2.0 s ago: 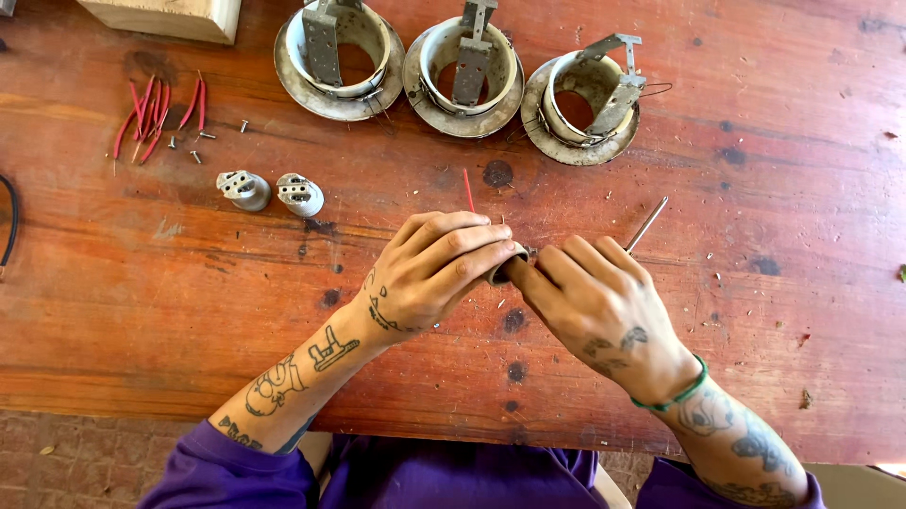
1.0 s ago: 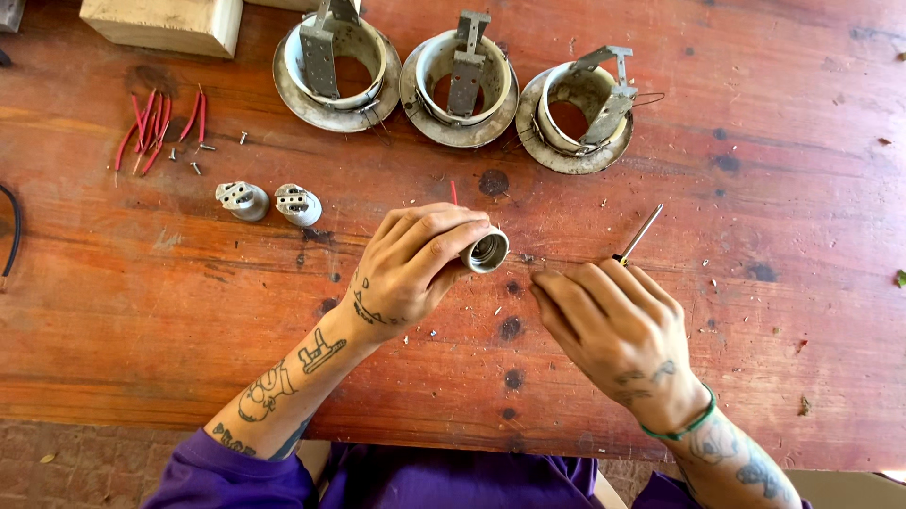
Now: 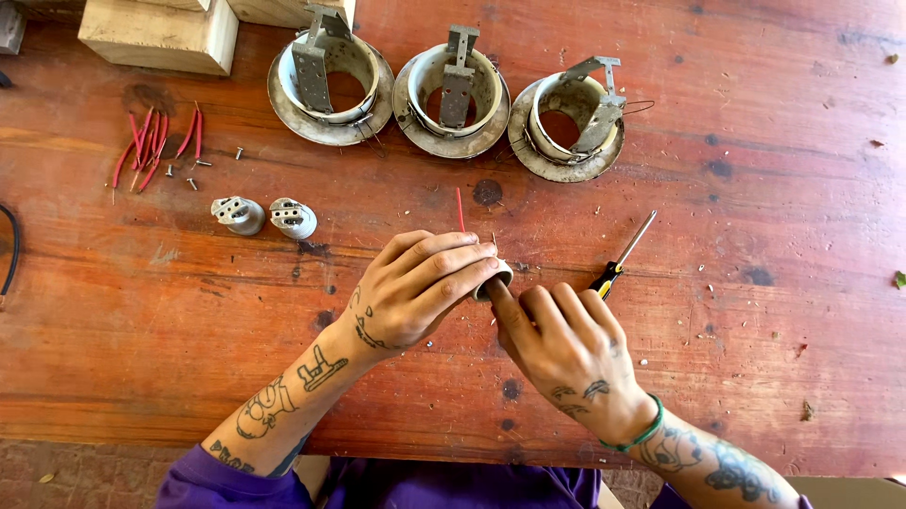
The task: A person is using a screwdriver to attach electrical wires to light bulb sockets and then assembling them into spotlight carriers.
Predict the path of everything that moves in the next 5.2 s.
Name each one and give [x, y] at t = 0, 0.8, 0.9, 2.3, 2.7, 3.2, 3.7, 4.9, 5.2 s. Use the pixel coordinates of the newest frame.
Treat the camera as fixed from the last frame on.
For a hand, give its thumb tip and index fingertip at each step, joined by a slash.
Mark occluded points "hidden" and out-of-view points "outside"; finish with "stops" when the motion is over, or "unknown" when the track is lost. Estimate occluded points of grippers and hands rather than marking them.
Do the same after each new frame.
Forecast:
white ceramic bulb socket with red wires: [491, 277] [484, 282] [483, 280] [481, 269] [476, 265] [479, 272] [478, 271] [464, 252] [470, 263]
black and yellow screwdriver: [614, 267] [614, 273] [618, 268] [506, 380] [514, 362] [529, 359] [524, 342] [639, 247] [627, 250]
left hand: [470, 282]/[495, 261] [477, 273]/[487, 261] [477, 282]/[487, 265] [477, 268]/[477, 255] [471, 262]/[472, 247] [477, 270]/[472, 253] [480, 273]/[474, 255] [478, 285]/[461, 222] [480, 300]/[466, 223]
right hand: [496, 310]/[491, 278] [614, 322]/[589, 289] [617, 310]/[596, 298] [503, 444]/[507, 432] [493, 425]/[508, 405] [522, 441]/[549, 406] [513, 422]/[538, 385] [639, 266]/[615, 240] [595, 286]/[591, 253]

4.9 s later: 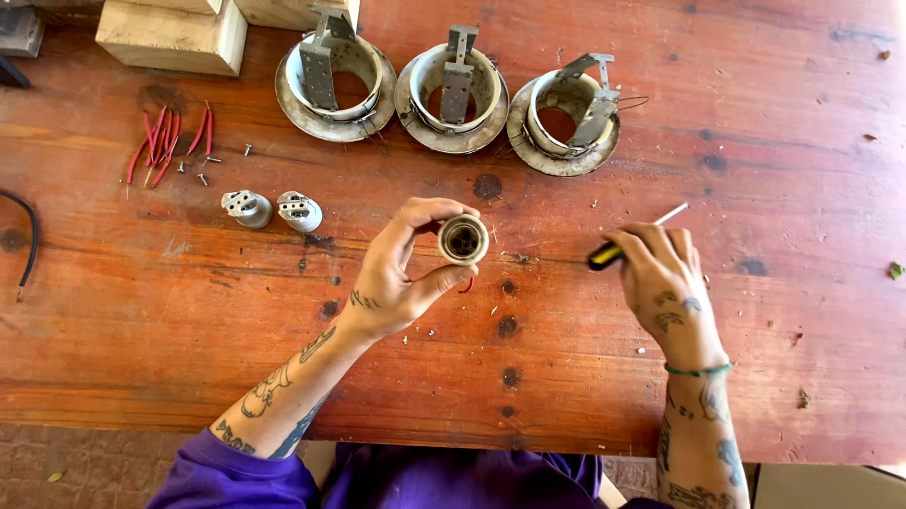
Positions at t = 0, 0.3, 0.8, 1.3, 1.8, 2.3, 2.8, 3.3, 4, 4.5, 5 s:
white ceramic bulb socket with red wires: [463, 240] [469, 250] [530, 399] [616, 303] [763, 175] [857, 165] [817, 164] [672, 122] hidden hidden hidden
worn cream metal spotlight carrier: [563, 122] [563, 122] [563, 122] [563, 122] [565, 119] [605, 95] [562, 82] [548, 61] [599, 75] [601, 72] [610, 72]
left hand: [476, 273]/[460, 211] [478, 286]/[465, 212] [534, 429]/[530, 321] [620, 344]/[628, 261] [622, 185]/[641, 158] [619, 161]/[604, 103] [529, 68]/[572, 48] [473, 55]/[532, 35] [539, 94]/[582, 81] [540, 89]/[586, 74] [554, 88]/[588, 67]
right hand: [634, 259]/[611, 233] [592, 279]/[587, 247] [572, 439]/[577, 356] [614, 346]/[632, 247] [731, 208]/[785, 124] [816, 200]/[879, 115] [791, 191]/[848, 141] [660, 155]/[714, 111] [586, 160]/[642, 110] [582, 159]/[616, 146] [580, 155]/[617, 132]

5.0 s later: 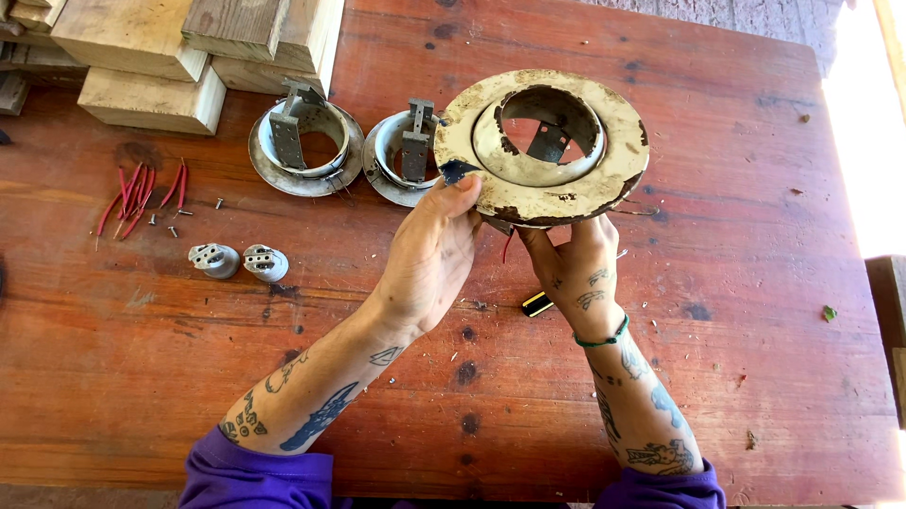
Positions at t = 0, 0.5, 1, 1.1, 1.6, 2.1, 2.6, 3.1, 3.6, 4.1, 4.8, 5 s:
white ceramic bulb socket with red wires: hidden hidden hidden hidden [557, 237] [580, 264] [639, 212] [805, 87] outside [815, 55] hidden hidden
worn cream metal spotlight carrier: [541, 147] [541, 151] [554, 153] [560, 152] [616, 164] [679, 197] outside [853, 130] hidden [884, 128] [545, 270] [515, 280]
left hand: [472, 175]/[510, 152] [478, 195]/[492, 171] [487, 189]/[501, 144] [488, 186]/[503, 135] [464, 177]/[512, 158] [451, 156]/[541, 131] unknown
right hand: [521, 215]/[552, 196] [524, 221]/[541, 214] [527, 228]/[543, 213] [528, 227]/[546, 209] [594, 232]/[591, 197] [607, 246]/[619, 233] [668, 193]/[706, 173] [804, 113]/outside outside [803, 97]/outside [539, 251]/[548, 237] [524, 279]/[531, 270]

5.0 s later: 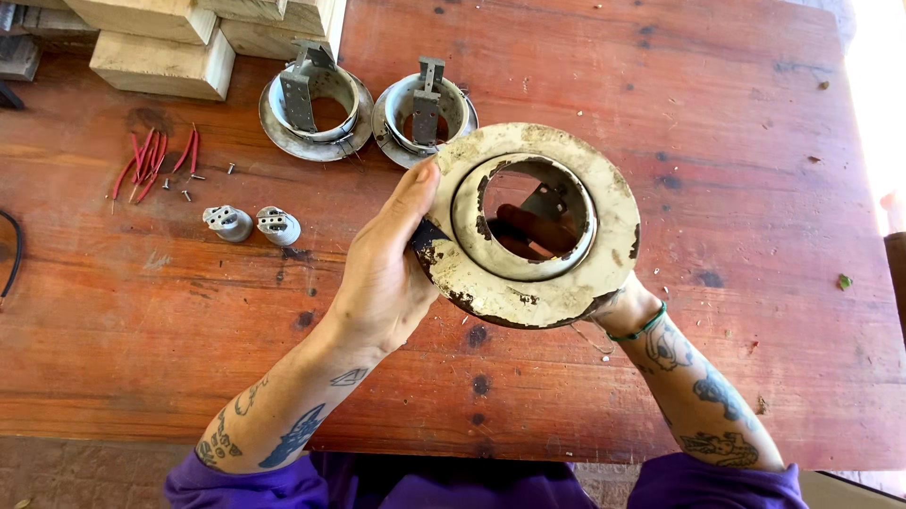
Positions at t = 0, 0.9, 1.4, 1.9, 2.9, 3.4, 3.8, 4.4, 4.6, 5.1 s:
white ceramic bulb socket with red wires: hidden [435, 263] [435, 257] [422, 252] [422, 248] hidden hidden hidden hidden hidden
black and yellow screwdriver: hidden [727, 235] [592, 339] [463, 262] [439, 279] [429, 256] [421, 237] [398, 220] [400, 231] [406, 262]
worn cream metal spotlight carrier: [525, 223] [446, 277] [447, 268] [429, 263] [428, 261] [433, 264] [427, 264] [429, 261] [419, 264] [419, 261]
left hand: [430, 174]/[464, 152] [385, 236]/[411, 206] [378, 224]/[408, 199] [362, 220]/[395, 197] [361, 220]/[392, 198] [369, 225]/[395, 202] [361, 228]/[387, 201] [351, 228]/[380, 200] [348, 229]/[376, 201] [344, 227]/[372, 199]
right hand: [533, 237]/[540, 225] [718, 262]/[718, 256] [587, 309]/[592, 287] [458, 278]/[459, 211] [431, 295]/[413, 255] [408, 256]/[403, 213] [378, 249]/[392, 222] [377, 252]/[379, 262] [351, 270]/[375, 233] [371, 237]/[365, 246]

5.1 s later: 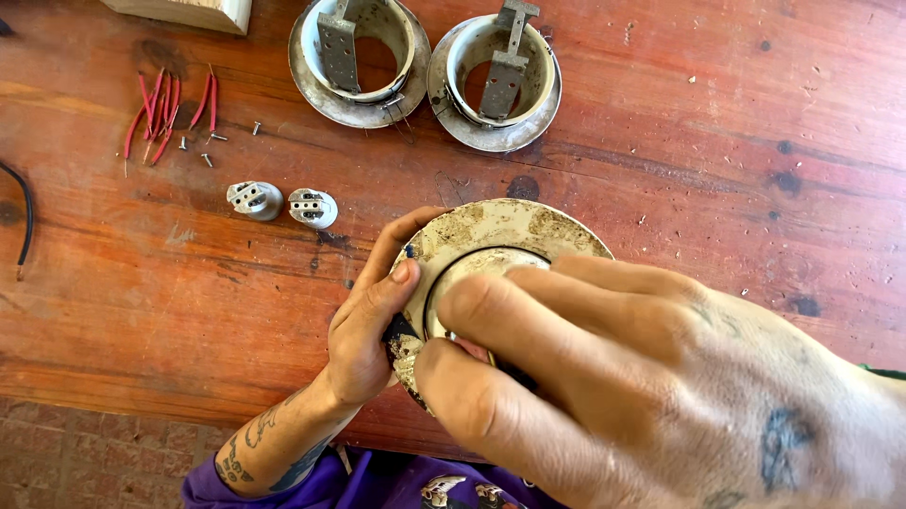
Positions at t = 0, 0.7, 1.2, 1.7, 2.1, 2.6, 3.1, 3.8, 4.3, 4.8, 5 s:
white ceramic bulb socket with red wires: hidden hidden [493, 291] [483, 278] [486, 290] [478, 273] [479, 273] [475, 269] [476, 273] stops
black and yellow screwdriver: [507, 368] [508, 351] [488, 388] [468, 330] [474, 318] [481, 331] [461, 284] [465, 311] [445, 328] [471, 345] [456, 316]
worn cream metal spotlight carrier: [498, 308] [490, 303] [503, 302] [496, 288] [493, 299] [491, 287] [491, 284] [490, 283] [489, 291] [495, 292] [487, 290]
left hand: [409, 263]/[441, 211] [402, 262]/[434, 207] [408, 260]/[436, 207] [391, 249]/[418, 199] [398, 261]/[426, 209] [391, 246]/[416, 196] [405, 246]/[427, 198] [402, 243]/[419, 194] [400, 244]/[426, 202] [397, 251]/[420, 204] [393, 251]/[418, 203]
right hand: [478, 374]/[465, 380] [518, 346]/[513, 352] [471, 367]/[473, 370] [477, 351]/[488, 361] [476, 344]/[492, 353] [526, 342]/[546, 352] [395, 405]/[523, 353] [479, 351]/[437, 339] [434, 364]/[397, 337] [425, 407]/[492, 363] [408, 357]/[445, 348]

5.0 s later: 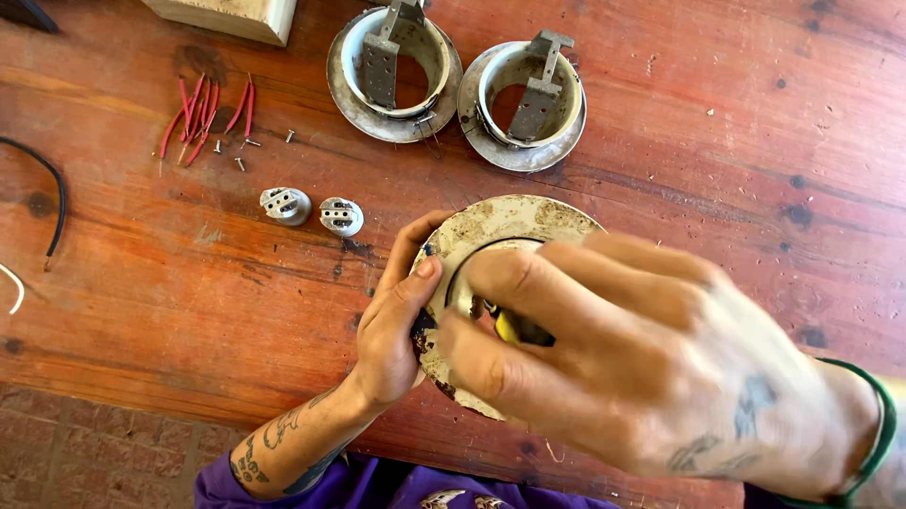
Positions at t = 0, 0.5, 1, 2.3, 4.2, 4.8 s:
black and yellow screwdriver: [512, 327] [497, 309] [494, 338] [564, 308] hidden hidden
worn cream metal spotlight carrier: [517, 304] [523, 304] [517, 298] [521, 308] outside outside
left hand: [430, 262]/[452, 217] [437, 261]/[457, 219] [422, 259]/[441, 214] [425, 266]/[441, 222] [747, 111]/[757, 134] [755, 122]/[720, 149]
right hand: [466, 364]/[500, 357] [478, 390]/[495, 338] [496, 438]/[454, 412] [588, 396]/[601, 338] unknown

